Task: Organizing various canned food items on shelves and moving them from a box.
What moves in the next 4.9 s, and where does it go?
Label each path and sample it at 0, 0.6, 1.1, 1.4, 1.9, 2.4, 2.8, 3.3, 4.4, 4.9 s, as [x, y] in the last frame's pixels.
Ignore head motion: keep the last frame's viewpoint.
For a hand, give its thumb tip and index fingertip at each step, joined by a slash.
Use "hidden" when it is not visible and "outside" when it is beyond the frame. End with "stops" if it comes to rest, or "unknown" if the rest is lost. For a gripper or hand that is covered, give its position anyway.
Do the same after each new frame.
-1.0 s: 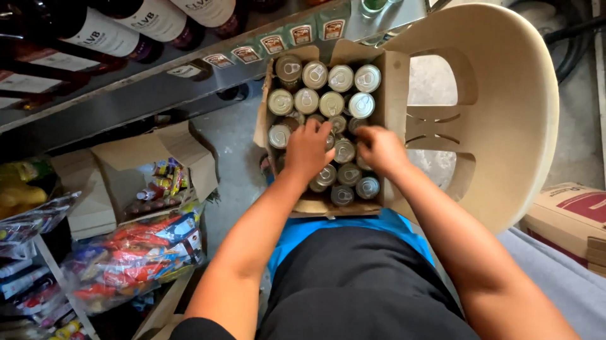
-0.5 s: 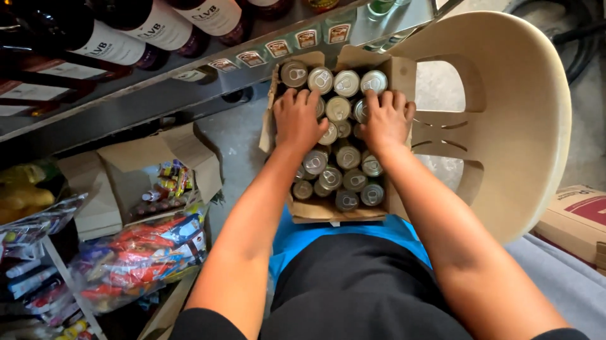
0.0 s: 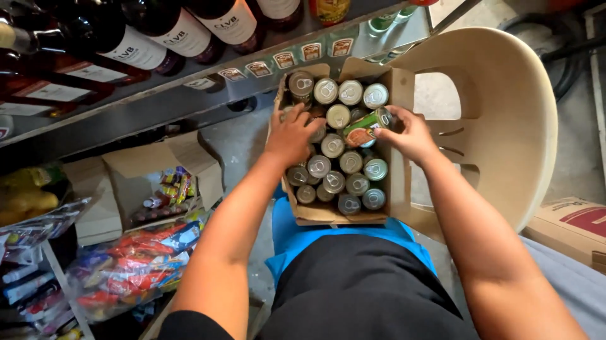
green and orange Fresca tuna can: [312, 129] [306, 117] [309, 149] [299, 146] [247, 143] hidden hidden hidden hidden hidden
green and orange Fresca tuna can: [368, 127] [369, 134] [357, 146] [374, 131] [364, 156] hidden hidden hidden hidden hidden
left hand: [307, 148]/[322, 120] [304, 125]/[294, 93] [293, 121]/[319, 129] [296, 136]/[309, 125] [251, 162]/[273, 51] unknown
right hand: [376, 134]/[389, 105] [366, 147]/[379, 118] [373, 146]/[368, 123] [400, 102]/[367, 108] [374, 194]/[364, 89] unknown

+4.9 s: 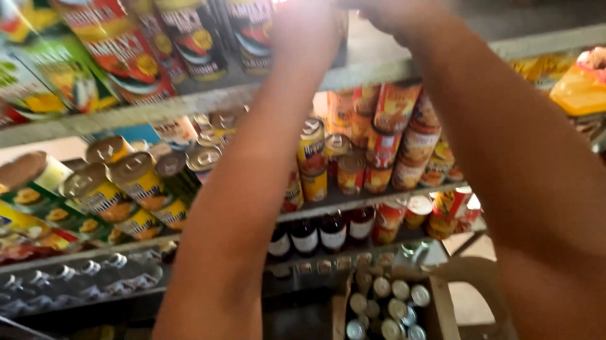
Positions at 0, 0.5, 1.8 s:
orange-labeled can with gold lid: [397, 309] [397, 309] [378, 303]
left hand: [328, 35]/[313, 20] [392, 246]/[390, 240] [380, 318]/[371, 295]
right hand: [344, 26]/[340, 13] [445, 246]/[444, 241] outside/[405, 321]

